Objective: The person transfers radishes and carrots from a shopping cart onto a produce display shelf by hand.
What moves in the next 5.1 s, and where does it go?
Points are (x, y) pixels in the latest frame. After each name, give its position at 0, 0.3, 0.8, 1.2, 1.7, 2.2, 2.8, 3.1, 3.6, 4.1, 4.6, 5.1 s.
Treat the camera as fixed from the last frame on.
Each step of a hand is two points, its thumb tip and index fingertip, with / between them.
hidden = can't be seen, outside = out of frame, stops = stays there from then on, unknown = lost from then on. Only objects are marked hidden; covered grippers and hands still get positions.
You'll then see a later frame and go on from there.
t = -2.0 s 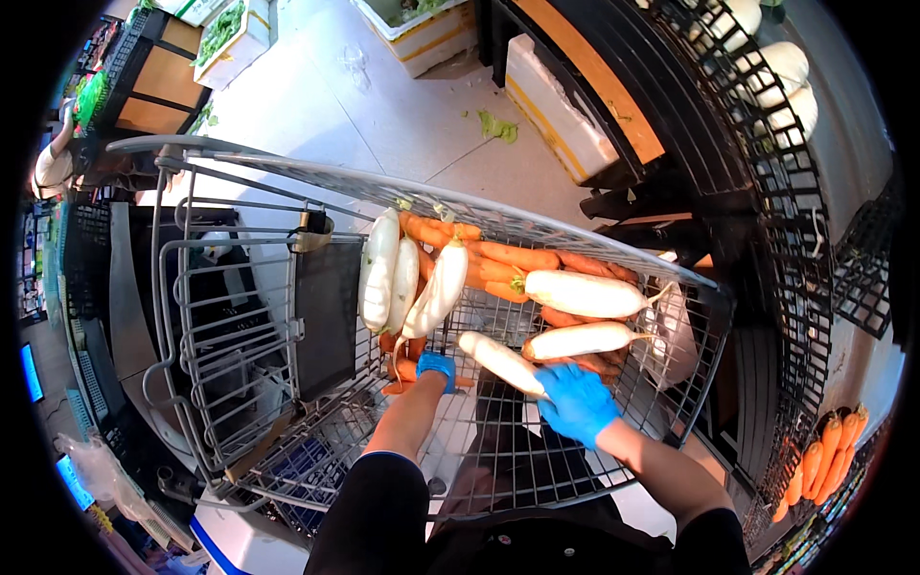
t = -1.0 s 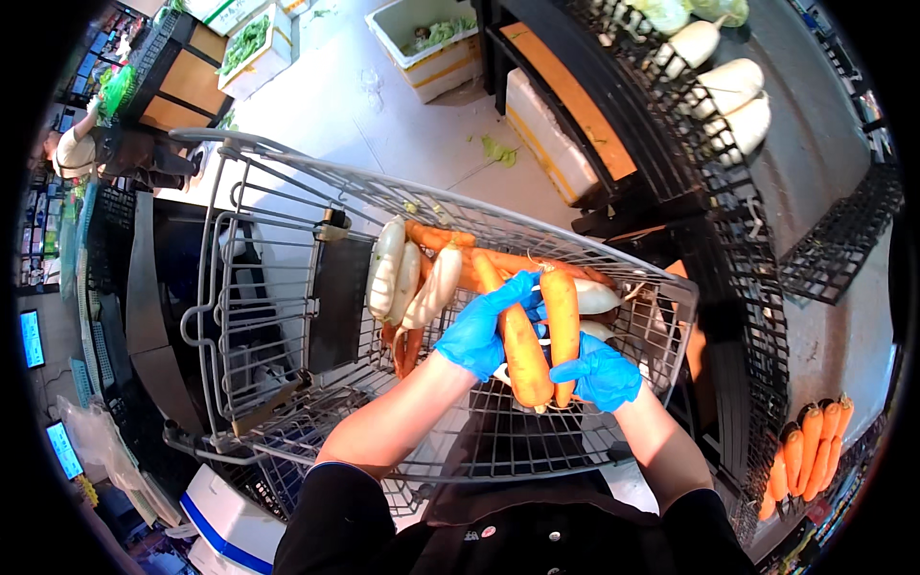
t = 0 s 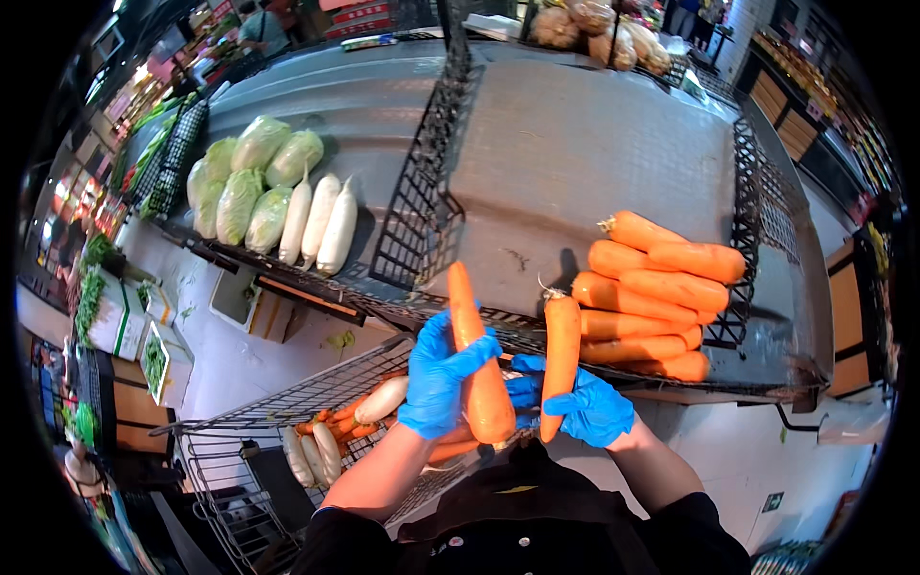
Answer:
tapered orange carrot: (479, 367) (465, 388) (382, 426) (368, 503) (354, 488) stops
slender orange carrot: (561, 356) (590, 337) (554, 335) (432, 426) (448, 442) (434, 446) hidden hidden hidden (421, 440) stops
thick orange carrot: (360, 425) (360, 425) (360, 425) (360, 425) (362, 424) (362, 425) (337, 438) (377, 407) (641, 207) hidden hidden hidden
orange carrot: hidden hidden hidden hidden hidden hidden hidden hidden hidden hidden (368, 501) (385, 473)
plump white radish with green top: (386, 393) (386, 393) (386, 393) (386, 393) (386, 393) (386, 393) (386, 393) (386, 393) (386, 393) (386, 393) (374, 396) (362, 424)
left hand: (483, 346)/(466, 309) (455, 352)/(444, 323) (367, 391)/(368, 375) (368, 487)/(363, 482) (383, 420)/(382, 420) (378, 423)/(385, 420) (381, 488)/(389, 455) (403, 464)/(396, 419) (399, 398)/(392, 358) (323, 495)/(325, 496) (373, 492)/(365, 493) (381, 487)/(378, 489)
right hand: (543, 406)/(512, 365) (601, 357)/(564, 337) (573, 329)/(532, 363) (436, 443)/(446, 430) (450, 466)/(450, 450) (433, 465)/(431, 455) (401, 450)/(392, 440) (418, 443)/(392, 436) (644, 240)/(648, 213) (536, 346)/(532, 323) (397, 410)/(393, 386) (376, 405)/(379, 396)

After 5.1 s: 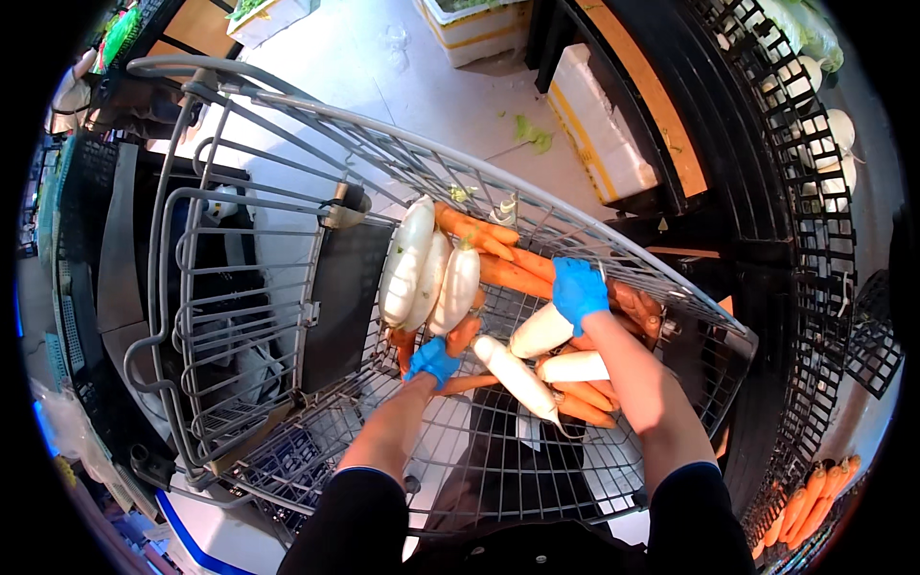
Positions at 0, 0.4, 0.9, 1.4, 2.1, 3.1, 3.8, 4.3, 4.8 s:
orange carrot: (459, 339) (486, 335) (549, 370) (701, 414) (559, 419) stops
long orange carrot: (533, 264) (516, 281) (695, 406) (779, 498) (592, 412) hidden hidden hidden hidden
plump orange carrot: hidden hidden hidden hidden (405, 330) (572, 419) (637, 451) (636, 455) (651, 461)
left hand: (441, 353)/(430, 346) (448, 375)/(480, 357) (517, 399)/(526, 397) (670, 468)/(671, 418) (425, 345)/(402, 329) (536, 453)/(569, 439) (606, 456)/(615, 460) (557, 518)/(600, 442) (568, 477)/(615, 438)
right hand: (544, 281)/(551, 271) (551, 312)/(548, 300) (639, 385)/(629, 344) (722, 472)/(736, 424) (573, 420)/(555, 422) (596, 453)/(603, 387) (671, 447)/(660, 389) (675, 464)/(670, 386) (686, 492)/(694, 399)

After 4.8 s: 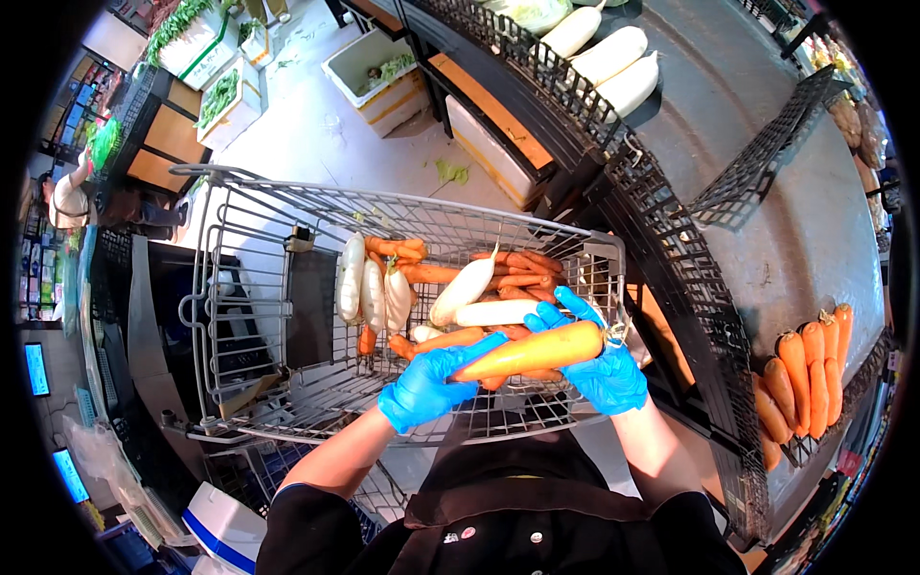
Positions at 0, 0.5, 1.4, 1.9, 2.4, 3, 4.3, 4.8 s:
plump orange carrot: (532, 352) (535, 341) (508, 374) (509, 369) stops
orange carrot: (367, 341) (367, 341) (386, 341) (397, 340) (435, 345) (427, 328) stops
white radish with stem stub: (397, 299) (397, 299) (397, 299) (397, 299) (397, 299) (419, 354) hidden (419, 376)
long white radish: (351, 276) (351, 276) (351, 276) (351, 276) (351, 276) (351, 276) (404, 359) hidden
left hand: (472, 386)/(494, 341) (469, 354)/(485, 358) (385, 345)/(375, 341) (380, 347)/(412, 350) (408, 373)/(446, 362) (428, 328)/(428, 308) (394, 301)/(388, 282) (417, 268)/(398, 251)
right hand: (569, 367)/(551, 292) (589, 329)/(551, 313) (501, 369)/(515, 358) (452, 346)/(444, 311) (481, 332)/(473, 316) (460, 308)/(459, 301) (500, 337)/(494, 340) (513, 357)/(504, 362)

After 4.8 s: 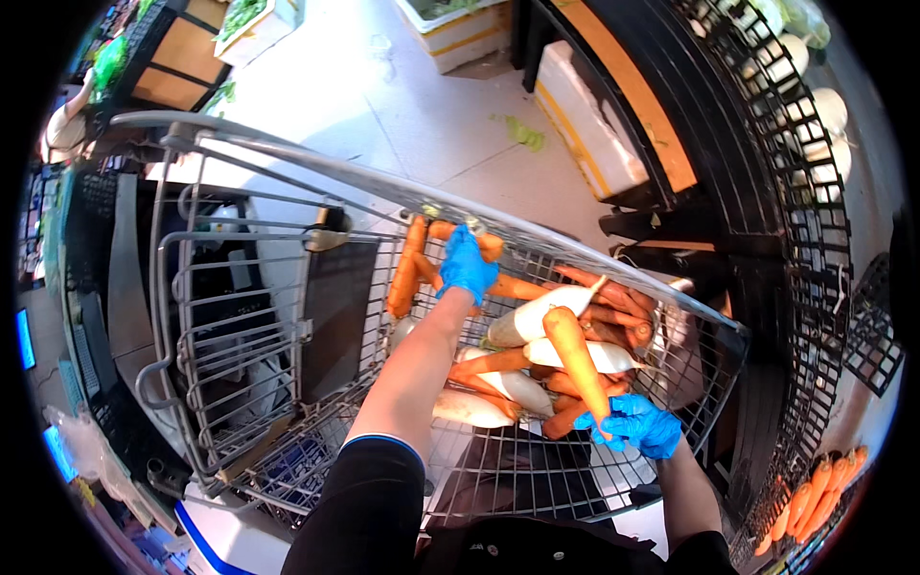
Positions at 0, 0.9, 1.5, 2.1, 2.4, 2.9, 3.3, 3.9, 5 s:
tapered orange carrot: (575, 359) (714, 445) (827, 472) hidden hidden hidden hidden hidden hidden
smooth orange carrot: (466, 237) (701, 415) (816, 489) (830, 508) (821, 503) hidden hidden hidden hidden
slender orange carrot: (408, 266) (408, 266) (408, 266) (408, 266) (408, 266) (408, 266) (408, 266) (405, 281) (539, 326)
left hand: (478, 260)/(456, 232) (613, 390)/(641, 343) (815, 480)/(821, 457) (821, 503)/(854, 456) (807, 516)/(846, 463) (546, 429)/(555, 394) (444, 296)/(439, 264) (423, 238)/(415, 235) (472, 292)/(470, 281)
right hand: (593, 426)/(577, 421) (665, 509)/(659, 487) (799, 507)/(801, 507) unknown

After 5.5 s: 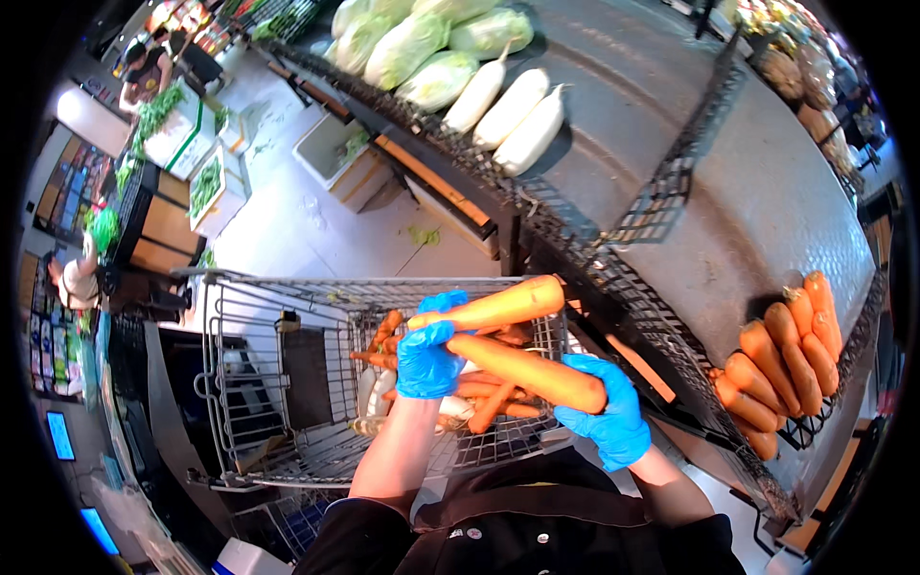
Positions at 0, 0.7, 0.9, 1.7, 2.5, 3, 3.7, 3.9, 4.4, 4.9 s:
slender orange carrot: (496, 306) (569, 314) (578, 308) (670, 317) (811, 302) (837, 316) stops
large carrot with stem stub: (529, 372) (718, 371) (774, 369) (794, 389) (787, 441) (792, 409) (771, 397) (766, 360) (802, 300) hidden
left hand: (434, 330)/(436, 300) (496, 315)/(500, 272) (493, 312)/(498, 268) (593, 330)/(594, 288) (795, 313)/(809, 311) (770, 393)/(790, 365) (733, 387)/(744, 272) (693, 370)/(694, 280) (436, 391)/(435, 372) (428, 404)/(422, 380)
right hand: (553, 415)/(567, 364) (722, 417)/(762, 383) (768, 412)/(803, 382) (786, 434)/(822, 423) (776, 475)/(799, 479) (784, 435)/(819, 420) (795, 424)/(804, 395) (805, 402)/(815, 371) (809, 334)/(821, 312) (777, 373)/(790, 349)

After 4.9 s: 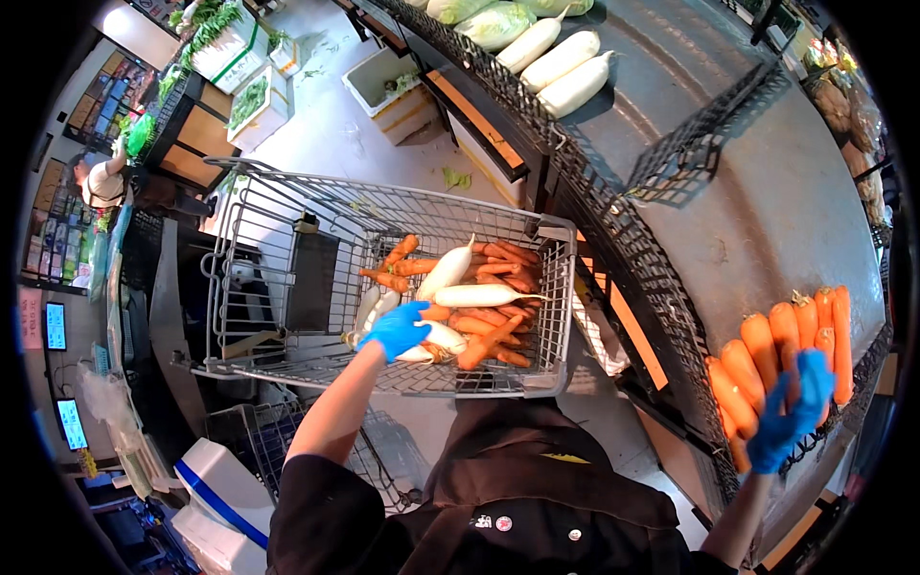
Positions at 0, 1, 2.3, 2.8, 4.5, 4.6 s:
plump orange carrot: (489, 342) (508, 344) hidden hidden hidden hidden
long dull orange carrot: hidden hidden (499, 358) (464, 349) (663, 280) (665, 276)
left hand: (423, 330)/(422, 306) (489, 367)/(485, 335) (463, 341)/(457, 323) (423, 345)/(429, 316) (525, 217)/(548, 213) (502, 231)/(523, 226)
right hand: (770, 379)/(788, 357) (544, 401)/(539, 389) (511, 367)/(528, 360) (501, 376)/(522, 359) (686, 331)/(711, 303) (687, 331)/(711, 304)

